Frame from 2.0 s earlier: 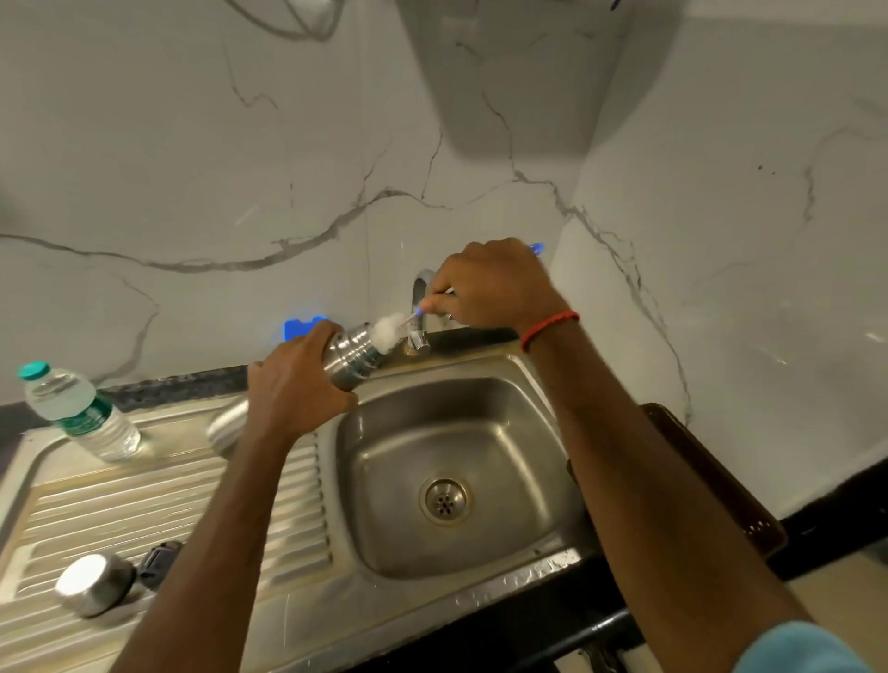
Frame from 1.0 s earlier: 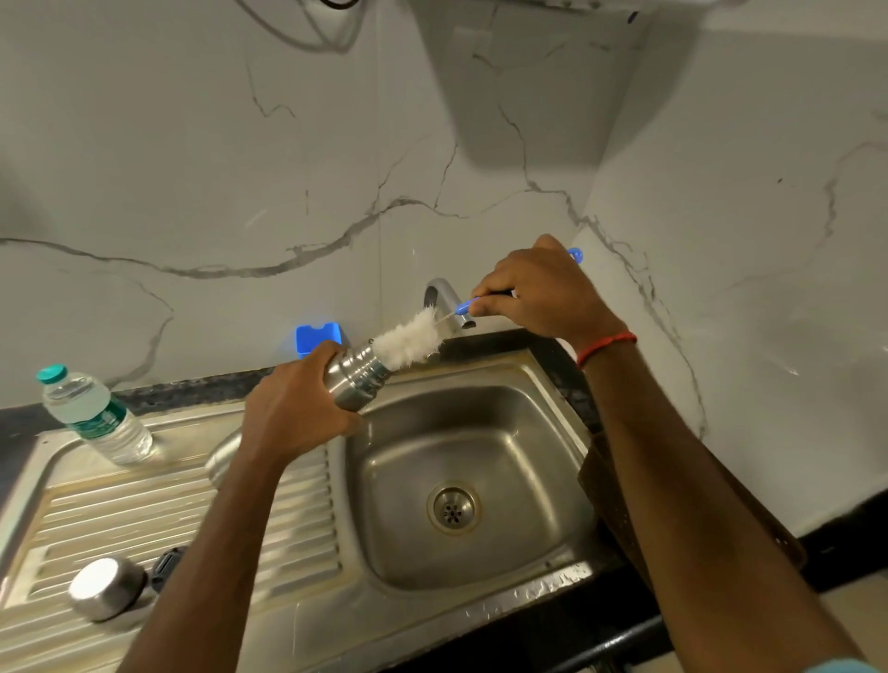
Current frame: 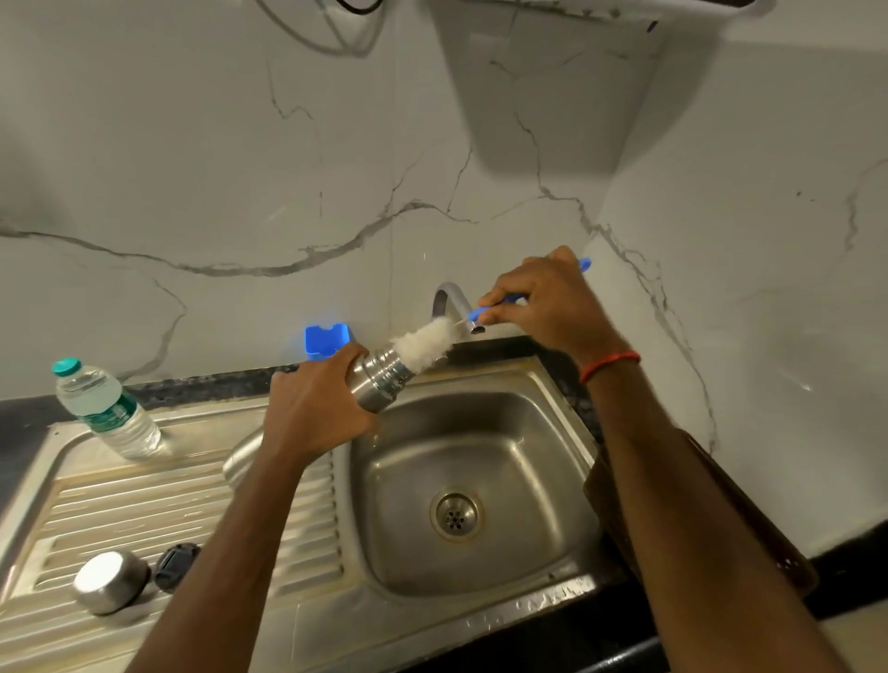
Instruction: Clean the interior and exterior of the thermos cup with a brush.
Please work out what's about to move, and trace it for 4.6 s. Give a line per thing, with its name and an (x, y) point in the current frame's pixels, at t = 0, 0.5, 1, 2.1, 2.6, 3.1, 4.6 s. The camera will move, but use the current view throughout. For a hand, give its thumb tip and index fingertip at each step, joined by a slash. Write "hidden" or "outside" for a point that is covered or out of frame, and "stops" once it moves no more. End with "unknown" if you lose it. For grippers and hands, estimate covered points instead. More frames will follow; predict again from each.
stainless steel thermos: (319, 415) (297, 403) (336, 405) (302, 396) (285, 402) (259, 377) (343, 426)
blue and white bottle brush: (451, 327) (459, 351) (417, 349) (413, 371) (440, 352) (481, 359) (416, 389)
left hand: (389, 423)/(377, 366) (362, 411)/(358, 359) (377, 414)/(364, 361) (350, 417)/(356, 362) (344, 410)/(341, 355) (308, 398)/(322, 344) (305, 336)/(316, 347)
right hand: (458, 326)/(464, 326) (472, 337)/(504, 359) (454, 325)/(459, 321) (427, 365)/(447, 378) (487, 341)/(486, 335) (523, 362)/(516, 356) (447, 410)/(454, 424)

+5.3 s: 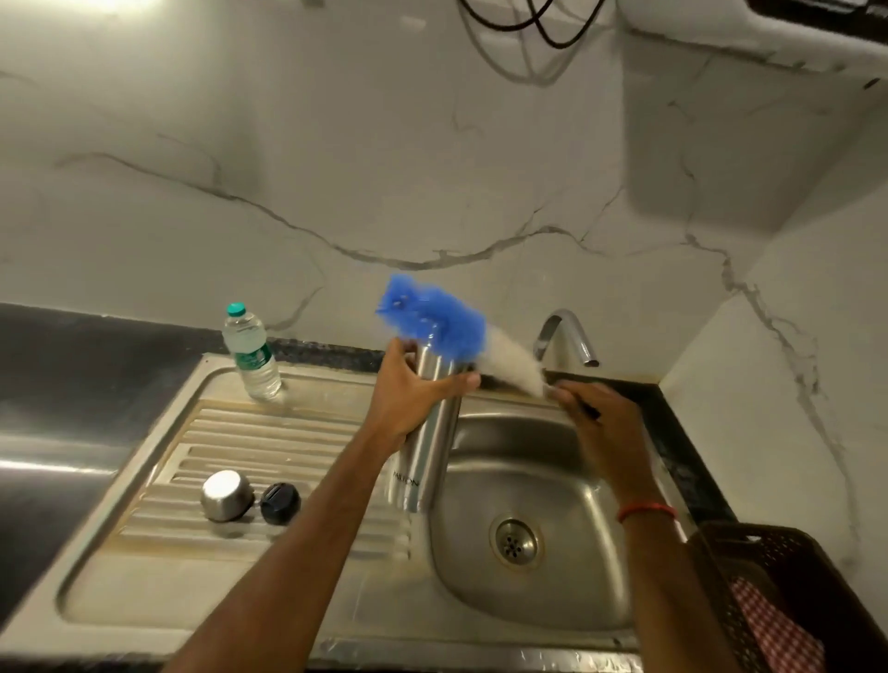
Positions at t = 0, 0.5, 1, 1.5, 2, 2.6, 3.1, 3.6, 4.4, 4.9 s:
stainless steel thermos: (427, 420) (418, 440) (428, 445) (430, 435) (424, 440) (409, 450) (418, 435) (438, 442) (429, 445) (429, 444)
blue and white bottle brush: (524, 372) (540, 386) (536, 385) (509, 375) (485, 367) (516, 395) (508, 373) (489, 366) (478, 361) (474, 354)
left hand: (475, 382)/(432, 345) (468, 400)/(426, 361) (458, 381)/(451, 378) (472, 397)/(445, 359) (474, 400)/(440, 349) (435, 385)/(410, 348) (449, 372)/(437, 372) (463, 387)/(441, 369) (449, 367)/(446, 369) (448, 374)/(442, 368)
right hand: (559, 393)/(552, 387) (576, 400)/(564, 395) (570, 405)/(559, 401) (538, 394)/(528, 388) (521, 384)/(512, 380) (543, 415)/(533, 409) (532, 390)/(521, 384) (518, 385)/(508, 383) (507, 380)/(494, 377) (511, 377)/(499, 371)

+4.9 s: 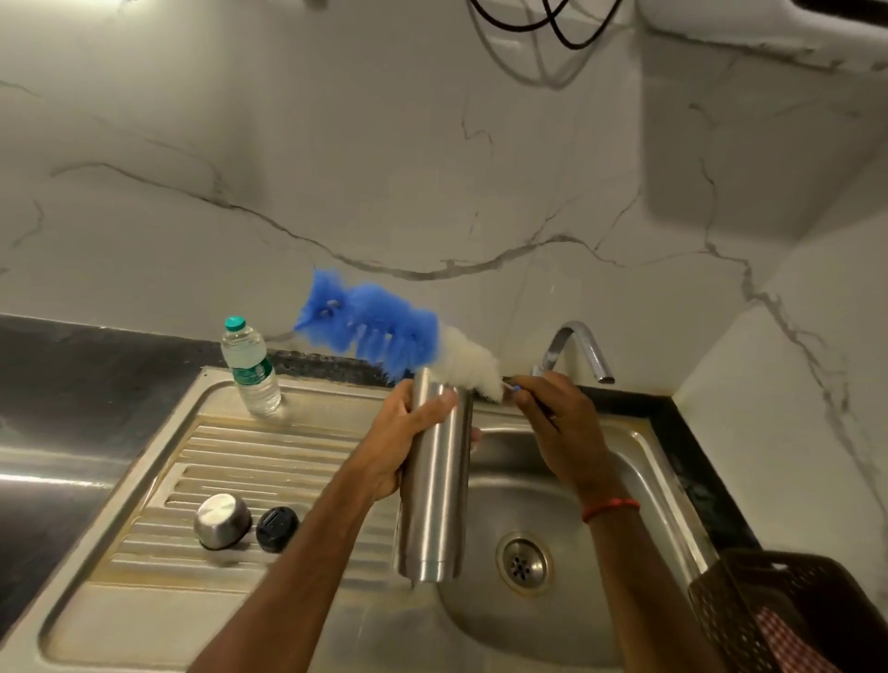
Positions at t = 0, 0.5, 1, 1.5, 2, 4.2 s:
stainless steel thermos: (436, 472) (439, 468) (425, 445) hidden hidden hidden
blue and white bottle brush: (483, 373) (526, 386) (495, 435) (492, 474) (497, 462) (496, 457)
left hand: (456, 399)/(448, 388) (456, 402)/(459, 400) (418, 381)/(441, 399) unknown
right hand: (522, 398)/(509, 391) (547, 409)/(533, 401) (530, 453)/(515, 447) (524, 483)/(512, 494) (529, 462)/(518, 472) (528, 469)/(517, 475)

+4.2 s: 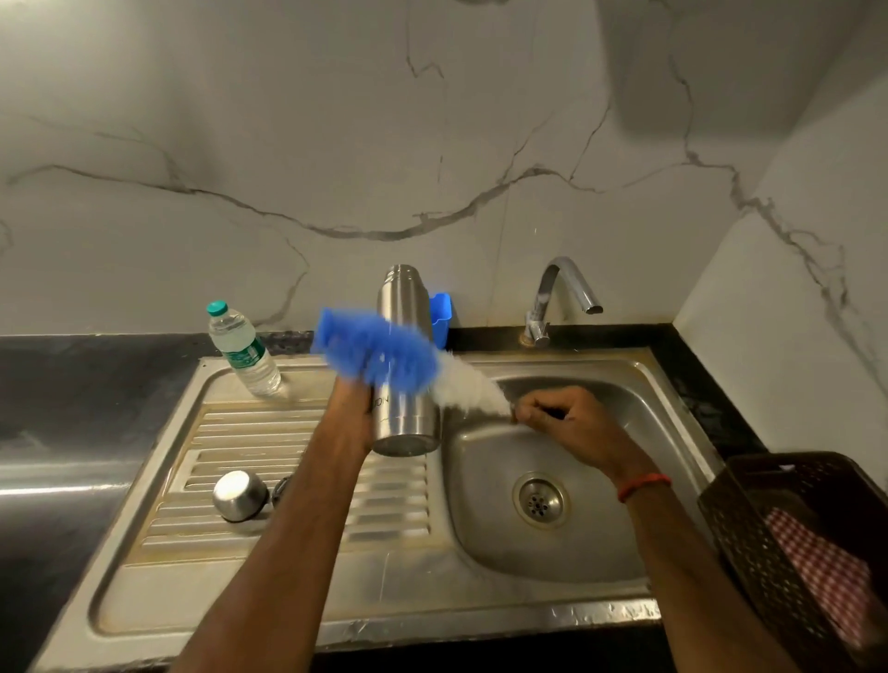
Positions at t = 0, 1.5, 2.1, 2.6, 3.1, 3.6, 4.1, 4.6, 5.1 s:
stainless steel thermos: hidden (440, 357) (428, 374) (414, 377) (421, 397) (456, 403) (467, 374) (453, 378) (459, 372)
blue and white bottle brush: (487, 397) (499, 386) (492, 404) (486, 395) (492, 373) (518, 352) (509, 393) (528, 380) (516, 358)
right hand: (520, 404)/(509, 411) (530, 414)/(521, 416) (525, 416)/(516, 423) (523, 412)/(518, 424) (530, 395)/(524, 410) (555, 379)/(547, 388) (550, 403)/(539, 417) (569, 390)/(554, 414) (546, 388)/(539, 404)

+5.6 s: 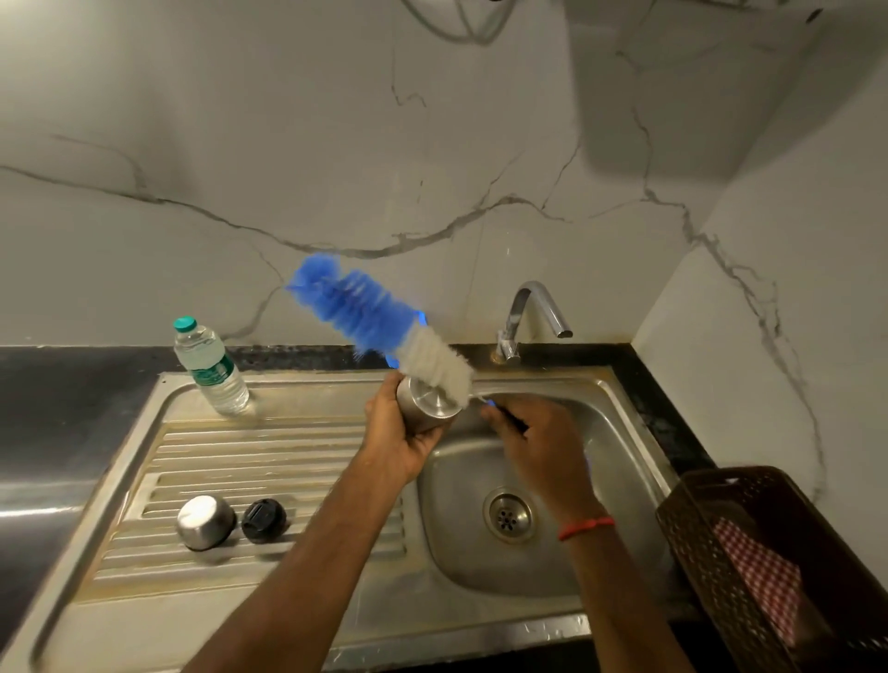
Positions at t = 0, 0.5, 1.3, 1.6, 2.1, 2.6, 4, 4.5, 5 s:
stainless steel thermos: (426, 400) (413, 404) (431, 393) (432, 404) (424, 392) (410, 397) (376, 414) (364, 408) (353, 396)
blue and white bottle brush: (452, 379) (452, 404) (444, 404) (460, 381) (432, 405) (459, 407) (514, 376) (503, 385) (468, 355)
left hand: (411, 367)/(422, 375) (399, 375)/(418, 378) (413, 381)/(431, 386) (415, 378)/(423, 383) (401, 382)/(419, 388) (393, 369)/(409, 377) (403, 414)/(367, 377) (390, 414)/(358, 366) (384, 412)/(343, 357)
right hand: (484, 412)/(479, 410) (486, 433)/(484, 424) (482, 430)/(477, 421) (489, 415)/(484, 408) (465, 428)/(457, 417) (495, 416)/(483, 440) (543, 408)/(528, 416) (533, 414)/(521, 416) (491, 395)/(483, 377)

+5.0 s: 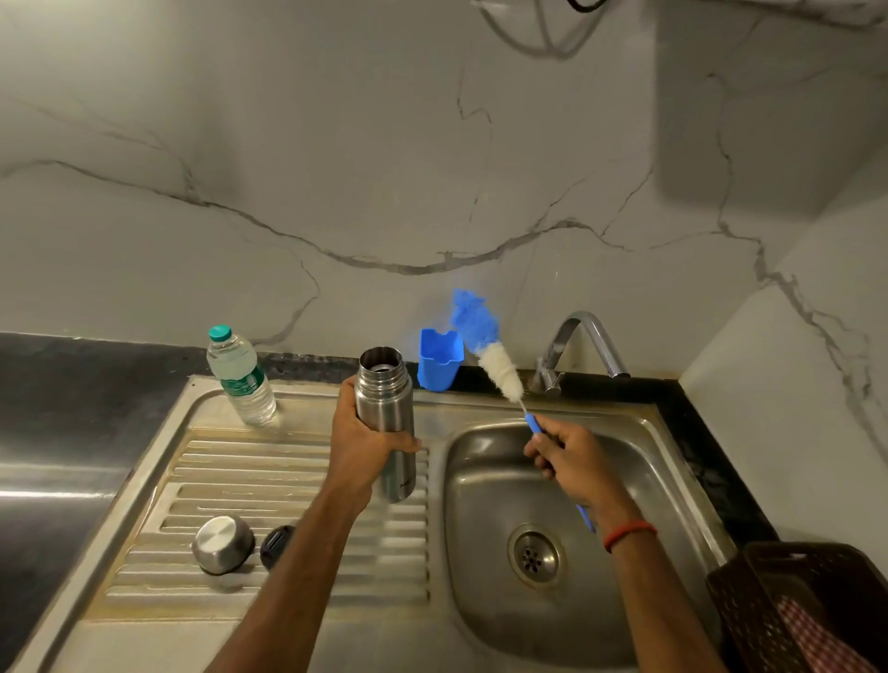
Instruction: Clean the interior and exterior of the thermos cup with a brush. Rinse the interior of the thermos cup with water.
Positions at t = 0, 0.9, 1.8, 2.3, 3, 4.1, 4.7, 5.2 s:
stainless steel thermos: (388, 427) (394, 393) (449, 397) (529, 454) (596, 522) (599, 458) (587, 447) (592, 458)
blue and white bottle brush: (511, 387) (451, 313) stops
left hand: (420, 448)/(380, 383) (421, 415)/(388, 361) (481, 417)/(448, 359) (563, 453)/(527, 393) (593, 440)/(577, 456) (566, 382)/(547, 375) (554, 373)/(552, 393) (553, 373)/(551, 392)
right hand: (535, 437)/(526, 415) (454, 282)/(450, 290) (521, 354)/(520, 342) (549, 467)/(556, 391) (561, 505)/(582, 448) (572, 452)/(596, 421) (566, 455)/(583, 416) (570, 468)/(583, 424)

